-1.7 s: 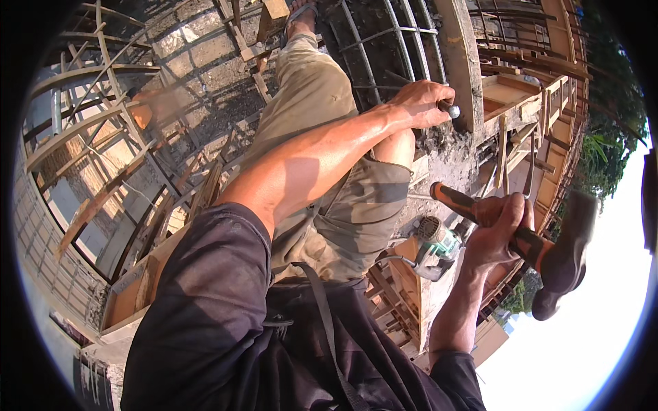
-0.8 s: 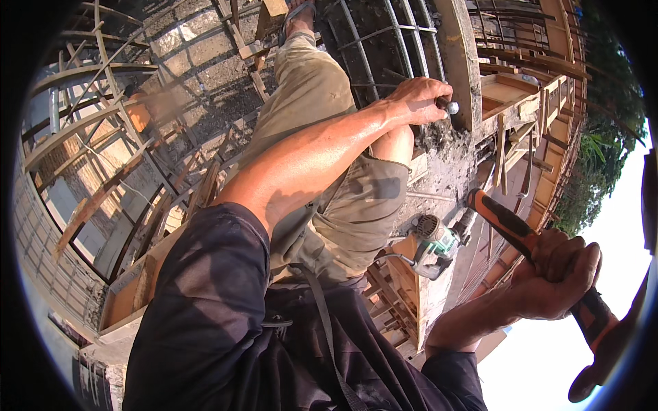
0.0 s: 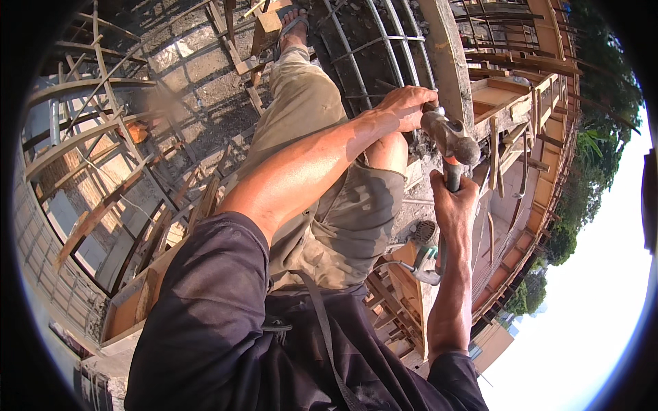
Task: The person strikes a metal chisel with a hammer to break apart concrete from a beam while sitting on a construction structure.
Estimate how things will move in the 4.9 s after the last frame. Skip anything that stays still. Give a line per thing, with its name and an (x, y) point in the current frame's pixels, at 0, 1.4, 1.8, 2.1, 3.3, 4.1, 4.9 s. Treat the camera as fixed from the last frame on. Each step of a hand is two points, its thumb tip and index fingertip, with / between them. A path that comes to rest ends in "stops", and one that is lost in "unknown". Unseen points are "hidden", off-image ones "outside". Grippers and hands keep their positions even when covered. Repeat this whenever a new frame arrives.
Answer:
ball-peen hammer with black and orange handle: (452, 179) (387, 226) (482, 252) (492, 280) (473, 210) hidden (590, 372)
long steel chisel: (428, 107) (400, 106) stops
left hand: (426, 117)/(432, 106) (278, 64)/(272, 56) (288, 65)/(282, 57) (298, 64)/(294, 58) (285, 58)/(281, 53) (281, 59)/(277, 53) (277, 57)/(271, 51)
right hand: (439, 167)/(443, 185) (384, 227)/(384, 233) (460, 245)/(452, 252) (474, 262)/(458, 275) (443, 225)/(439, 244) (597, 359)/(563, 368) unknown

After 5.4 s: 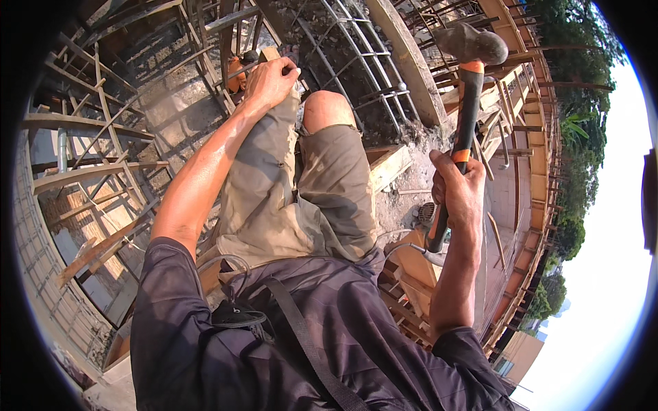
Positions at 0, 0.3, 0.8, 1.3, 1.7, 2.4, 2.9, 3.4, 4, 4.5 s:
ball-peen hammer with black and orange handle: (463, 144) (552, 170) (495, 120) (476, 140) (424, 147) (417, 151) (416, 152) (451, 199) (415, 229) (413, 226)
long steel chisel: (380, 97) (380, 97) (380, 97) (380, 97) (380, 97) (380, 97) (380, 97) (376, 82) (354, 72) (331, 65)
left hand: (298, 71)/(293, 71) (288, 69)/(282, 69) (293, 68)/(288, 68) (287, 68)/(282, 68) (287, 70)/(283, 69) (282, 68)/(276, 68) (285, 70)/(277, 70) (385, 93)/(380, 73) (327, 41)/(317, 60) (291, 28)/(295, 35)
right hand: (438, 157)/(445, 174) (517, 126)/(507, 150) (455, 125)/(457, 150) (463, 152)/(469, 170) (422, 159)/(426, 171) (413, 137)/(424, 158) (409, 142)/(416, 161) (445, 192)/(449, 210) (403, 230)/(408, 239) (399, 228)/(405, 238)

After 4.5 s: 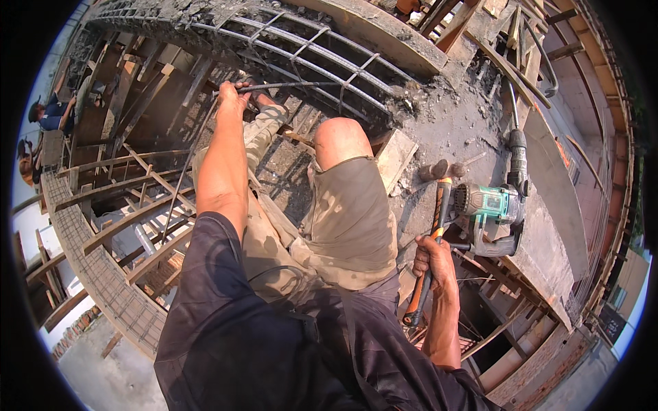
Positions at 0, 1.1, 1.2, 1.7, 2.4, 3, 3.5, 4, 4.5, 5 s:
ball-peen hammer with black and orange handle: (436, 231) (426, 231) (425, 232) (420, 234) (470, 187) (421, 69) (368, 86) (359, 99) (364, 134) (373, 163)
long steel chisel: (283, 85) (252, 82) (253, 73) (274, 69) (322, 69) (317, 79) (321, 78) (317, 82) stops
left hand: (228, 79)/(234, 84) (252, 52)/(264, 72) (256, 42)/(269, 62) (271, 23)/(280, 38) (350, 50)/(347, 72) (348, 62)/(345, 79) (354, 67)/(347, 78) (354, 70)/(343, 82) (355, 76)/(346, 72) (345, 81)/(341, 75)
right hand: (418, 239)/(428, 250) (408, 234)/(411, 247) (408, 234)/(411, 247) (407, 236)/(411, 244) (436, 199)/(442, 200) (351, 76)/(378, 118) (323, 98)/(354, 116) (328, 120)/(360, 145) (349, 155)/(374, 171) (356, 170)/(377, 182)

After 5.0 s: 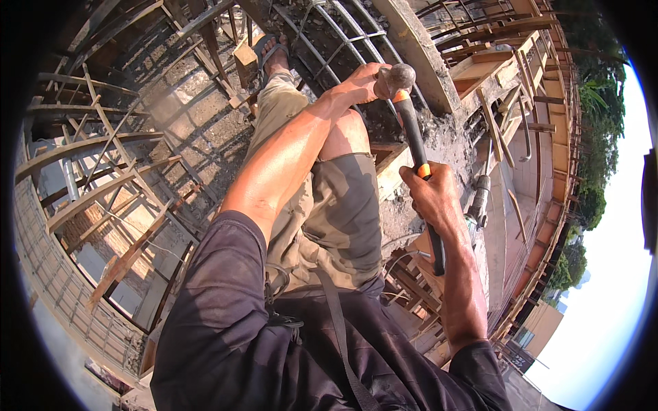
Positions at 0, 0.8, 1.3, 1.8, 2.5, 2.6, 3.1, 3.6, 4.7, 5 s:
ball-peen hammer with black and orange handle: (421, 162) (514, 108) (414, 127) (406, 153) (407, 243) (401, 237) (398, 238) (398, 238) (400, 242) (404, 238)
long steel chisel: (375, 73) (363, 74) (348, 69) (346, 62) (343, 53) (340, 47) (313, 42) (344, 63) (335, 40) (326, 42)
left hand: (402, 83)/(393, 75) (377, 85)/(379, 75) (368, 77)/(369, 72) (367, 77)/(366, 72) (342, 30)/(332, 30) (345, 37)/(332, 39) (309, 21)/(302, 29) (342, 49)/(339, 53) (350, 11)/(339, 37) (340, 13)/(336, 39)
right hand: (406, 163)/(414, 179) (471, 112)/(470, 127) (415, 150)/(417, 155) (402, 169)/(408, 179) (395, 248)/(396, 259) (391, 243)/(393, 253) (389, 242)/(388, 252) (387, 242)/(387, 252) (383, 242)/(386, 251) (389, 238)/(391, 248)

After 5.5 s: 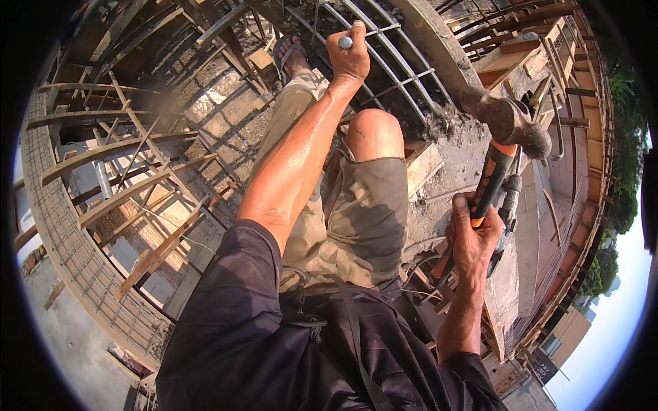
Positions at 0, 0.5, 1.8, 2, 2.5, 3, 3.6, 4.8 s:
ball-peen hammer with black and orange handle: (481, 206) (487, 168) (549, 158) (458, 144) (453, 159) (479, 185) (455, 145) (465, 192)
long steel chisel: (347, 48) (339, 39) (407, 61) (409, 61) (407, 70) (347, 37) (408, 69) (350, 44)
left hand: (358, 24)/(359, 51) (350, 17)/(357, 45) (426, 44)/(410, 63) (428, 57)/(414, 65) (427, 68)/(413, 71) (366, 15)/(366, 43) (422, 68)/(406, 72) (364, 21)/(367, 47)
right hand: (455, 198)/(458, 204) (454, 159)/(456, 167) (522, 111)/(509, 150) (435, 142)/(445, 165) (431, 159)/(442, 176) (454, 180)/(458, 200) (433, 143)/(443, 163) (444, 186)/(450, 204)

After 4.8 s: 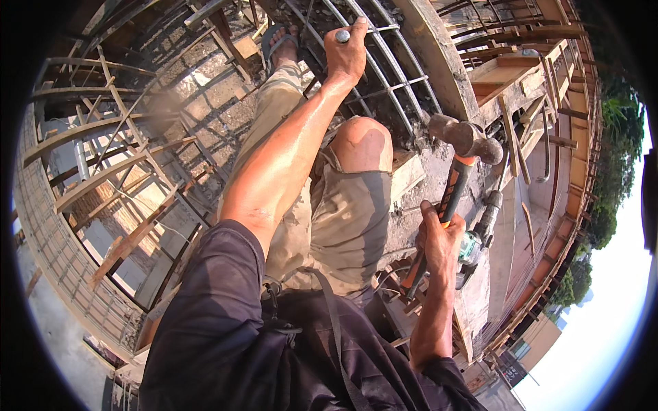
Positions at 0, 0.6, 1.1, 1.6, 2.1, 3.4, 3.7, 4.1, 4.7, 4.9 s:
ball-peen hammer with black and orange handle: (446, 211) (452, 208) (443, 188) (442, 197) (534, 263) (484, 183) (438, 157) (431, 210) (401, 245) (393, 241)
long steel chisel: (343, 42) (372, 48) (393, 71) (410, 93) (420, 97) (399, 77) (371, 57) (330, 32) (338, 31) (339, 45)
left hand: (363, 19)/(361, 47) (394, 24)/(383, 55) (429, 75)/(413, 88) (432, 81)/(418, 90) (442, 82)/(424, 95) (418, 60)/(404, 73) (419, 61)/(406, 75) (345, 4)/(341, 33) outside/(339, 28) (353, 15)/(344, 40)
right hand: (425, 203)/(429, 222) (424, 201)/(428, 219) (425, 180)/(430, 204) (421, 194)/(428, 213) (506, 227)/(500, 258) (449, 170)/(456, 195) (419, 157)/(426, 179) (416, 209)/(418, 226) (390, 244)/(391, 256) (385, 242)/(385, 253)

